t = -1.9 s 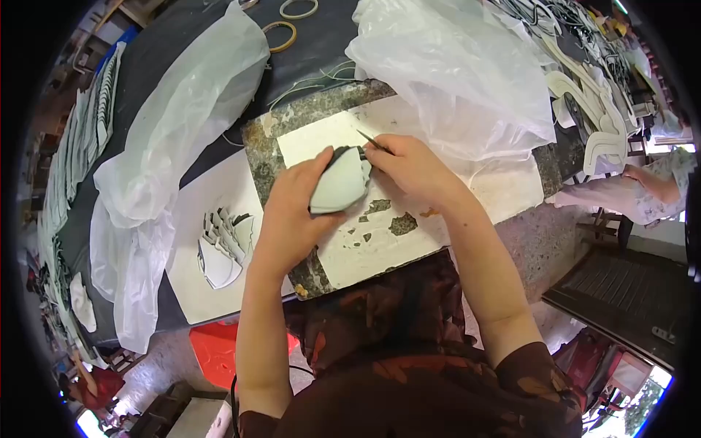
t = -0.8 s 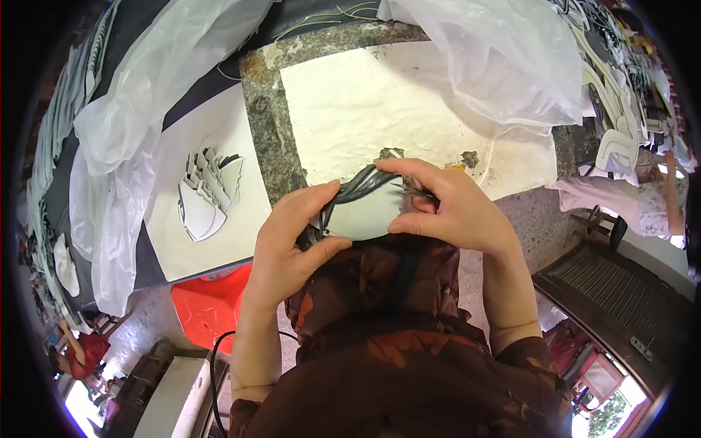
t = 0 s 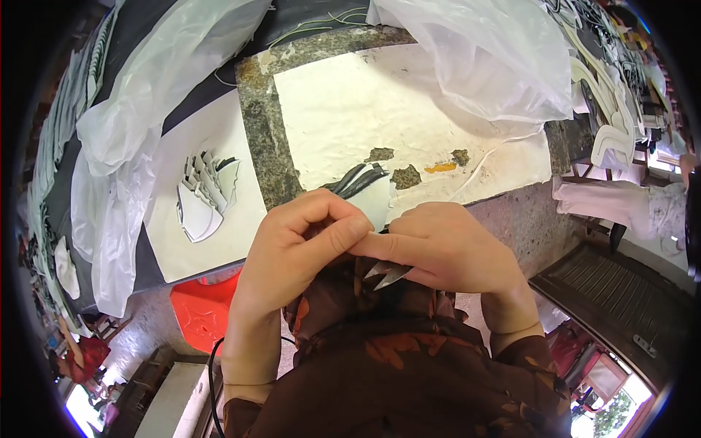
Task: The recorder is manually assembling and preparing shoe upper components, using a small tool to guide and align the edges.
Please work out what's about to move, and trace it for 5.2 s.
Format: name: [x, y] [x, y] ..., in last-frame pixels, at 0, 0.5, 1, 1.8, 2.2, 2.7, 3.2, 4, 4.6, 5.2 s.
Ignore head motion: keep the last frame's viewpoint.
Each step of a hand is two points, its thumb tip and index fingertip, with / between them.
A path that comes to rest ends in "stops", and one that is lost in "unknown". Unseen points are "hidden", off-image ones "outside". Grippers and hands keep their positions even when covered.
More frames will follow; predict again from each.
black thread snips: [392, 273] [409, 230] [373, 202] [371, 192] [372, 192] [373, 192] [377, 185] [383, 183] [394, 166] [400, 157]
thin white tape strip: [471, 178] [370, 254] [344, 216] [348, 210] [349, 211] [351, 209] [356, 206] [362, 202] [367, 195] [372, 191]
left hand: [362, 225]/[362, 229] [361, 262]/[355, 253] [345, 248]/[346, 223] [345, 243]/[345, 222] [343, 243]/[346, 223] [343, 243]/[347, 224] [343, 239]/[345, 220] [344, 240]/[347, 208] [342, 238]/[354, 204] [339, 237]/[352, 202]
right hand: [403, 269]/[357, 245] [378, 254]/[380, 244] [354, 208]/[362, 204] [356, 205]/[367, 202] [356, 206]/[367, 201] [359, 203]/[368, 199] [374, 191]/[383, 188] [375, 189]/[385, 187] [385, 185]/[391, 171] [395, 182]/[400, 166]

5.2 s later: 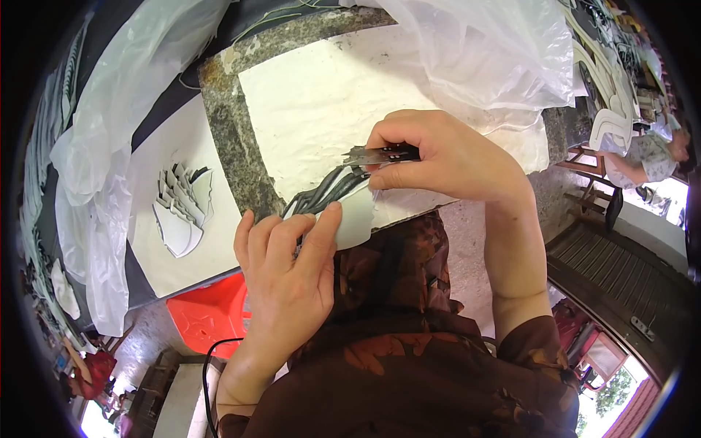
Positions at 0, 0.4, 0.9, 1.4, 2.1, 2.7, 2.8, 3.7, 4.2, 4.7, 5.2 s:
black thread snips: [383, 154] [379, 145] [381, 152] [371, 144] [372, 143] [372, 155] [371, 155] [403, 187] [421, 182] [419, 181] [419, 168]
thin white tape strip: [355, 191] [351, 189] [352, 188] [350, 187] [355, 181] [358, 179] [357, 180] [380, 186] [391, 183] [385, 186] [384, 180]
left hand: [322, 246]/[333, 209] [322, 245]/[334, 207] [322, 245]/[334, 207] [322, 246]/[332, 207] [321, 242]/[347, 194] [319, 244]/[342, 194] [320, 244]/[340, 194] [328, 243]/[327, 195] [330, 238]/[313, 212] [315, 215]/[320, 215] [319, 231]/[320, 211]
right hand: [379, 183]/[384, 164] [374, 172]/[375, 160] [372, 173]/[376, 161] [369, 167]/[376, 163] [368, 169]/[377, 168] [364, 175]/[377, 180] [363, 175]/[377, 179] [374, 204]/[383, 181] [379, 198]/[387, 181] [376, 195]/[380, 181] [382, 191]/[379, 173]

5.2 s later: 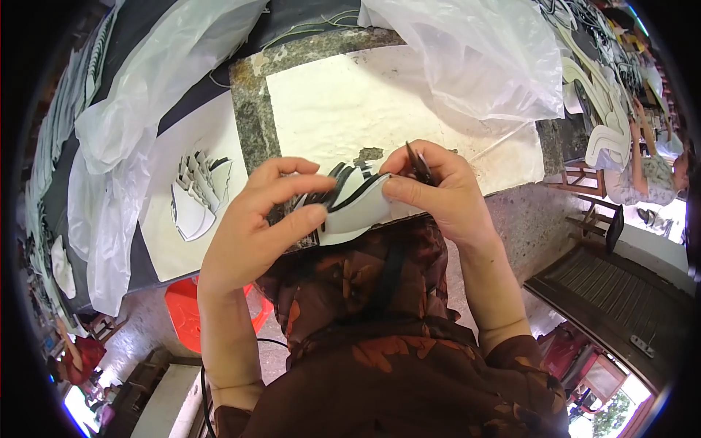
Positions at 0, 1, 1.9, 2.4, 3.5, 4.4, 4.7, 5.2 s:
black thread snips: [419, 166] [370, 188] [350, 180] [378, 148] [347, 261] [352, 206] [346, 206] [352, 199]
pale shoe upper piece with dark edging: [357, 210] [325, 257] [333, 247] [344, 230] [189, 215] stops
thin white tape strip: [389, 176] [368, 169] [473, 142] [468, 155] [468, 155] [318, 227] [319, 221] [326, 217]
left hand: [327, 215]/[330, 200] [340, 209]/[348, 196] [338, 197]/[345, 180] [303, 191]/[309, 138] [230, 234]/[235, 205] [331, 252]/[327, 232] stops
right hand: [386, 185]/[384, 170] [378, 196]/[361, 176] [359, 178]/[353, 195] [342, 183]/[345, 185] [348, 263]/[318, 249] [343, 217]/[351, 209] [345, 214]/[350, 203] [345, 209]/[350, 198]

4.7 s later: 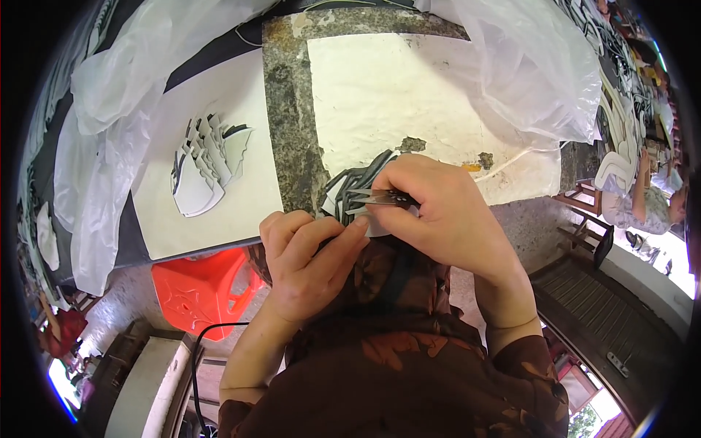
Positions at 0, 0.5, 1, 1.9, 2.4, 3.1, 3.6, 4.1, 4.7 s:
black thread snips: [386, 197] [392, 191] [388, 189] [385, 173] [393, 167] [395, 146] [413, 144] [401, 132] [402, 133]
thin white tape strip: [357, 211] [365, 207] [367, 205] [372, 200] [379, 193] [385, 182] [393, 180] [389, 175] [387, 176]
left hand: [356, 243]/[361, 222] [353, 242]/[361, 223] [353, 239]/[358, 222] [358, 236]/[366, 208] [363, 223]/[368, 204] [365, 221]/[374, 199] [367, 220]/[374, 199] [364, 226]/[376, 197] [365, 229]/[377, 196]
right hand: [383, 206]/[390, 194] [384, 201]/[390, 188] [386, 198]/[393, 189] [384, 187]/[392, 176] [391, 184]/[397, 174] [389, 166]/[399, 153] [414, 168]/[413, 157] [407, 162]/[408, 152] [407, 158]/[407, 149]

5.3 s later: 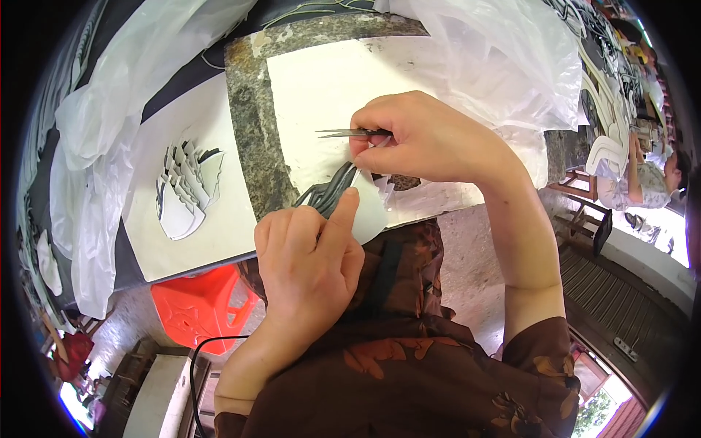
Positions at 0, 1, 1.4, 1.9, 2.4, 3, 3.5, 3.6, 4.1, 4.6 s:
black thread snips: [356, 132] [365, 137] [391, 156] [406, 182] [440, 171] [414, 156] [429, 148] stops
thin white tape strip: [355, 178] [359, 175] [383, 174] [388, 178] [419, 181] [393, 175] [412, 175] [416, 172] [394, 179] [382, 184]
left hand: [335, 233]/[352, 194] [334, 233]/[357, 191] [352, 242]/[336, 197] [356, 238]/[343, 203] [364, 249]/[345, 202] [328, 208]/[329, 198] [349, 209]/[340, 205] [347, 209]/[340, 203] [356, 222]/[356, 199] [345, 205]/[342, 184]
right hand: [370, 156]/[374, 153] [372, 168]/[380, 166] [382, 201]/[368, 167] [387, 199]/[373, 174] [402, 193]/[403, 185] [392, 210]/[388, 183] [406, 203]/[400, 181] [409, 194]/[404, 173] [392, 190]/[391, 181] [389, 187]/[394, 180]

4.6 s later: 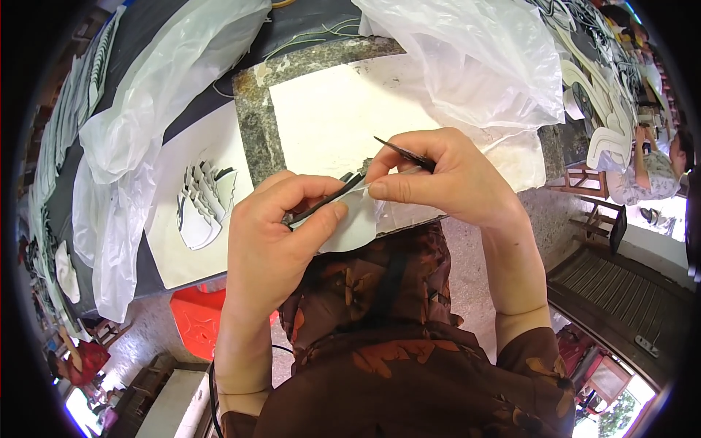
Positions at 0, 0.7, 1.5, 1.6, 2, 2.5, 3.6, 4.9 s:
black thread snips: [407, 155] [415, 178] [399, 174] [398, 160] [407, 150] [405, 147] [403, 217] [334, 199]
pale shoe upper piece with dark edging: [347, 221] [335, 232] [337, 223] [337, 222] [334, 217] [340, 221] [312, 248] [321, 257]
thin white tape strip: [366, 189] [380, 186] [378, 183] [394, 174] [357, 179] [361, 176] [383, 171] [341, 204]
left hand: [336, 210]/[334, 193] [340, 220]/[339, 187] [335, 212]/[329, 199] [334, 209]/[326, 196] [331, 203]/[324, 190] [339, 207]/[333, 195] [326, 205]/[330, 203] [327, 222]/[333, 202]
right hand: [371, 191]/[378, 185] [385, 189]/[370, 175] [372, 197]/[376, 180] [369, 193]/[376, 187] [368, 179]/[374, 179] [368, 179]/[375, 176] [397, 203]/[360, 195] [349, 205]/[352, 214]

